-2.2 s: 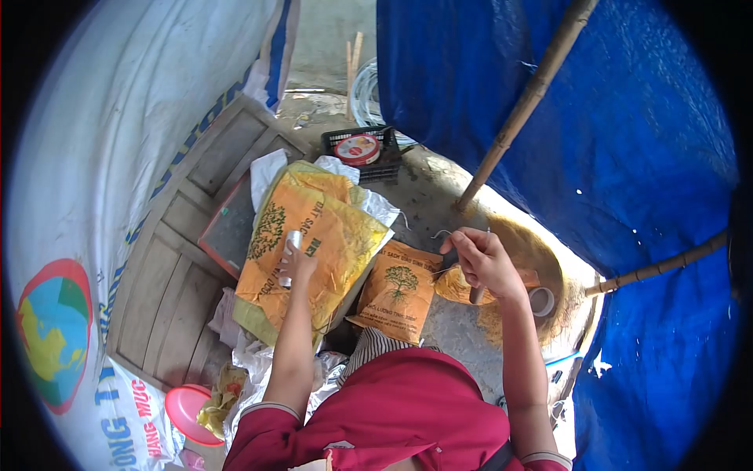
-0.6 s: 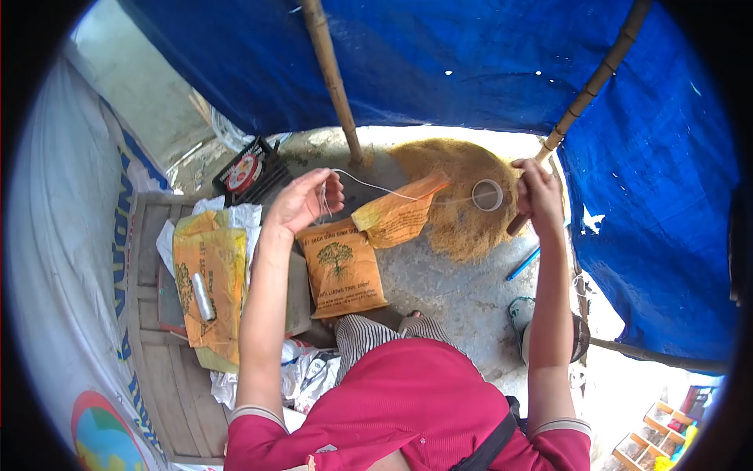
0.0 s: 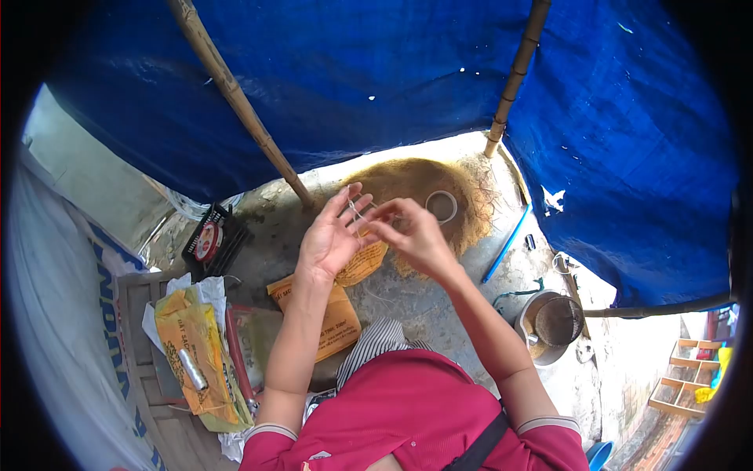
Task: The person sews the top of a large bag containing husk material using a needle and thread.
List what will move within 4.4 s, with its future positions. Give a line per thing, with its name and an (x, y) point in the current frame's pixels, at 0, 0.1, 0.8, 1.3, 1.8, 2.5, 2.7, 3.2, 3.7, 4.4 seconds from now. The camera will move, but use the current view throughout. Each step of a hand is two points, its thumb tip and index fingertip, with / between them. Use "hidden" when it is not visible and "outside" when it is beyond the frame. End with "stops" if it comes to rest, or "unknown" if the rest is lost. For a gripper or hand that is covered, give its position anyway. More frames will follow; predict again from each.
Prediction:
wooden-handled knife: (421, 236) (420, 233) (413, 208) (563, 210) (564, 209) (463, 210) (455, 213) (470, 199) (500, 196) hidden
length of white thread: (355, 212) (362, 202) (372, 161) (454, 142) (440, 191) (387, 174) (375, 186) (368, 186) (377, 175) (351, 203)
left hand: (343, 192)/(356, 188) (347, 183)/(361, 179) (344, 151)/(353, 151) (304, 133)/(311, 132) (342, 124)/(351, 127) (347, 146)/(352, 149) (340, 153)/(347, 158) (308, 164)/(317, 170) (230, 177)/(243, 184) (149, 217)/(159, 221)
right hand: (378, 224)/(382, 213) (364, 216)/(368, 205) (398, 157)/(390, 170) (568, 158)/(567, 172) (553, 167)/(547, 165) (419, 174)/(413, 185) (406, 182)/(398, 190) (417, 170)/(414, 174) (457, 159)/(453, 160) (553, 148)/(551, 148)

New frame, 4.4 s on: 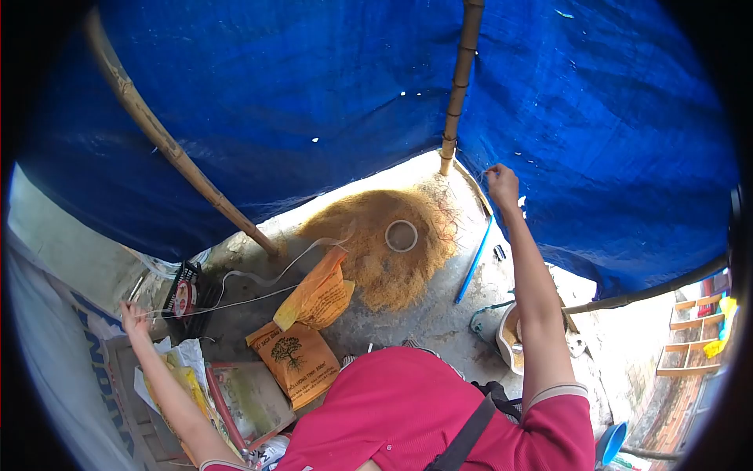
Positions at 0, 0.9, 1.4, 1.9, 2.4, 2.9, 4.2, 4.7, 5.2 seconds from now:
wooden-handled knife: hidden (381, 243) (368, 230) (475, 199) (453, 185) (402, 193) (403, 254) (476, 265) (480, 303)
length of white thread: (282, 274) (212, 303) (292, 245) (229, 315) (282, 206) (288, 172) (267, 217) (348, 232) (383, 307)
left hand: (119, 297)/(128, 299) (140, 287)/(127, 274) (282, 293)/(288, 285) (166, 277)/(174, 280) (205, 181)/(213, 191) (245, 180)/(248, 188) (222, 204)/(229, 200) (261, 260)/(279, 248) (316, 317)/(311, 302)
right hand: (491, 170)/(490, 170) (336, 199)/(334, 208) (328, 170)/(325, 175) (468, 156)/(466, 158) (423, 132)/(424, 125) (342, 160)/(342, 173) (364, 212)/(363, 219) (445, 227)/(444, 234) (461, 262)/(454, 265)

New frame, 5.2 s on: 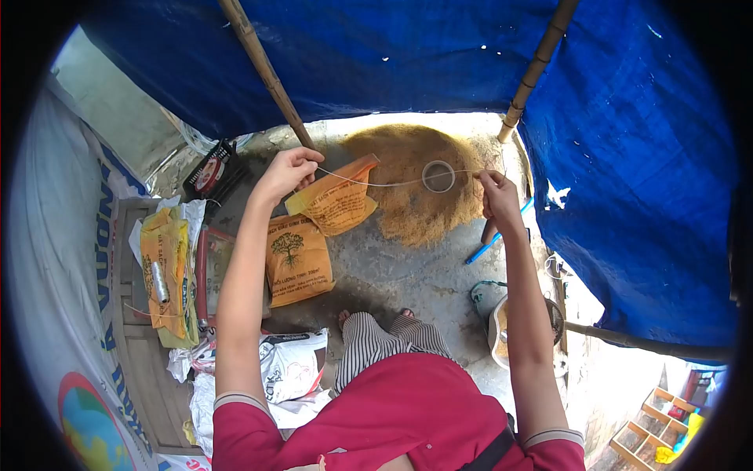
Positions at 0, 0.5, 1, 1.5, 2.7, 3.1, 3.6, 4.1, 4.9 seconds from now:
wooden-handled knife: (488, 228) (394, 255) (366, 257) (418, 251) (403, 322) (448, 343) (475, 414) (499, 421) (437, 340)
length of white thread: (388, 185) (346, 209) (340, 198) (383, 198) hidden hidden hidden hidden hidden
left hand: (318, 168)/(320, 157) (337, 218)/(347, 208) (326, 212)/(335, 208) (357, 203)/(353, 191) (329, 281)/(335, 261) (359, 307)/(363, 280) (326, 445)/(333, 438) (300, 424)/(308, 418) (270, 335)/(274, 330)
right hand: (482, 175)/(475, 178) (349, 206)/(350, 211) (310, 205)/(327, 206) (392, 198)/(387, 206) (360, 286)/(363, 290) (404, 319)/(401, 325) (469, 421)/(475, 412) (457, 435)/(472, 430) (389, 324)/(404, 333)

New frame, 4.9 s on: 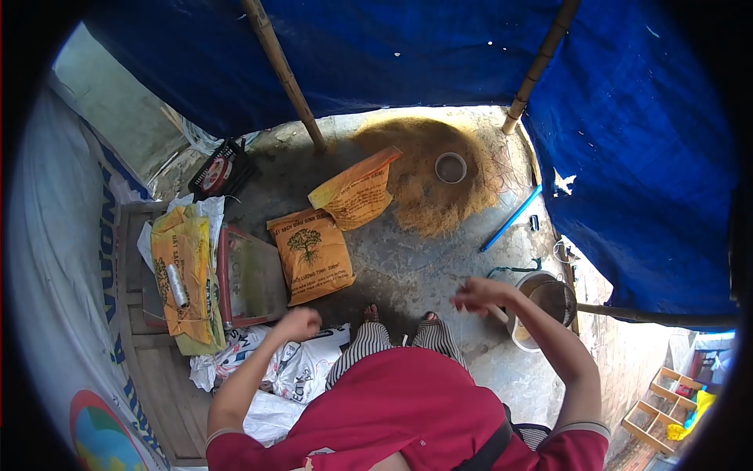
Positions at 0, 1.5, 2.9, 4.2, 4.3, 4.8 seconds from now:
wooden-handled knife: (497, 312) (441, 159) (401, 247) (417, 223) (420, 225) (429, 224)
length of white thread: hidden (388, 125) hidden (383, 258) (382, 256) hidden
orange bag of husk: (356, 192) (356, 192) (361, 195) (369, 216) (369, 216) (377, 221)
left hand: (318, 330)/(320, 323) (374, 128)/(376, 129) (373, 195)/(371, 191) (359, 236)/(354, 228) (336, 229)/(320, 225) (342, 243)/(331, 239)
right hand: (451, 302)/(464, 310) (401, 120)/(403, 125) (389, 226)/(387, 228) (408, 202)/(412, 206) (410, 206)/(415, 209) (415, 206)/(416, 207)

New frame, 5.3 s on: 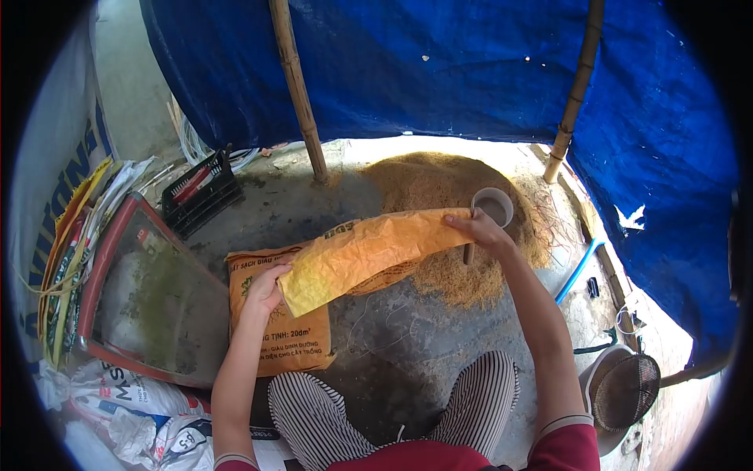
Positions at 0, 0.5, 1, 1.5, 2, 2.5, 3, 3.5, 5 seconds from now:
wooden-handled knife: (468, 251) (474, 268) (483, 269) (472, 255) (481, 259) (491, 263) (521, 250) (619, 181) (620, 179)
length of white thread: hidden hidden hidden hidden hidden hidden hidden (598, 157) (449, 381)
orange bag of husk: (374, 252) (368, 291) (372, 290) (364, 295) (371, 287) (381, 272) (399, 273) (402, 266) (389, 266)
left hand: (290, 262)/(295, 257) (270, 248)/(271, 239) (264, 259)/(263, 247) (265, 257)/(264, 250) (277, 253)/(275, 249) (302, 244)/(306, 223) (449, 222)/(445, 217) (439, 215)/(434, 210) (462, 336)/(468, 347)
right hand: (446, 217)/(446, 221) (453, 237)/(451, 236) (471, 215)/(457, 235) (456, 242)/(456, 240) (467, 225)/(468, 224) (462, 228)/(463, 225) (508, 201)/(501, 206) (621, 114)/(612, 103) (621, 120)/(611, 115)

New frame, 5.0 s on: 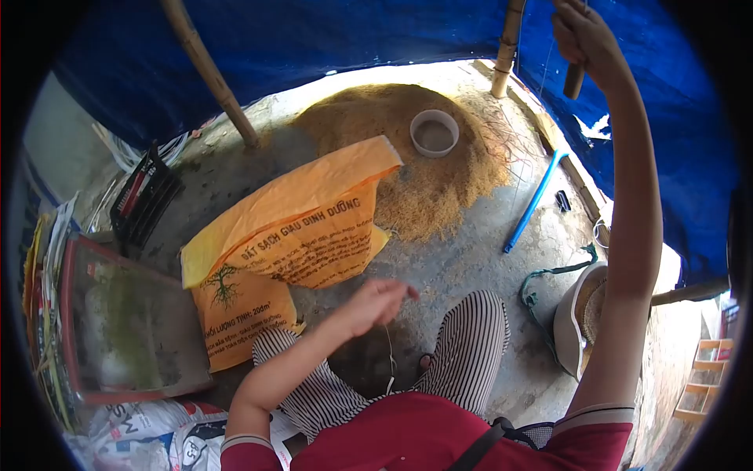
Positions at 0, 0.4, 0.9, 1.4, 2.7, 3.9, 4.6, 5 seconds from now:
wooden-handled knife: (574, 78) (544, 125) (480, 182) (500, 181) (419, 199) (402, 195) (410, 223) (426, 235)
length of white thread: (389, 347) (351, 315) (392, 149) (417, 127) (359, 308) (381, 287) (371, 318) (374, 317)
orange bag of husk: (304, 224) (304, 224) (304, 224) (304, 224) (308, 228) (298, 243) (310, 224) (314, 225)
left hand: (405, 286)/(416, 297) (352, 182)/(398, 208) (391, 153)/(374, 121) (389, 125)/(376, 125) (336, 181)/(322, 157) (373, 197)/(371, 187) (352, 155)/(350, 144) (369, 159)/(356, 147)
right hand: (565, 11)/(549, 5) (484, 56)/(469, 68) (401, 147)/(387, 163) (437, 127)/(430, 137) (374, 163)/(379, 166) (392, 189)/(398, 180) (401, 174)/(392, 165) (397, 185)/(386, 174)

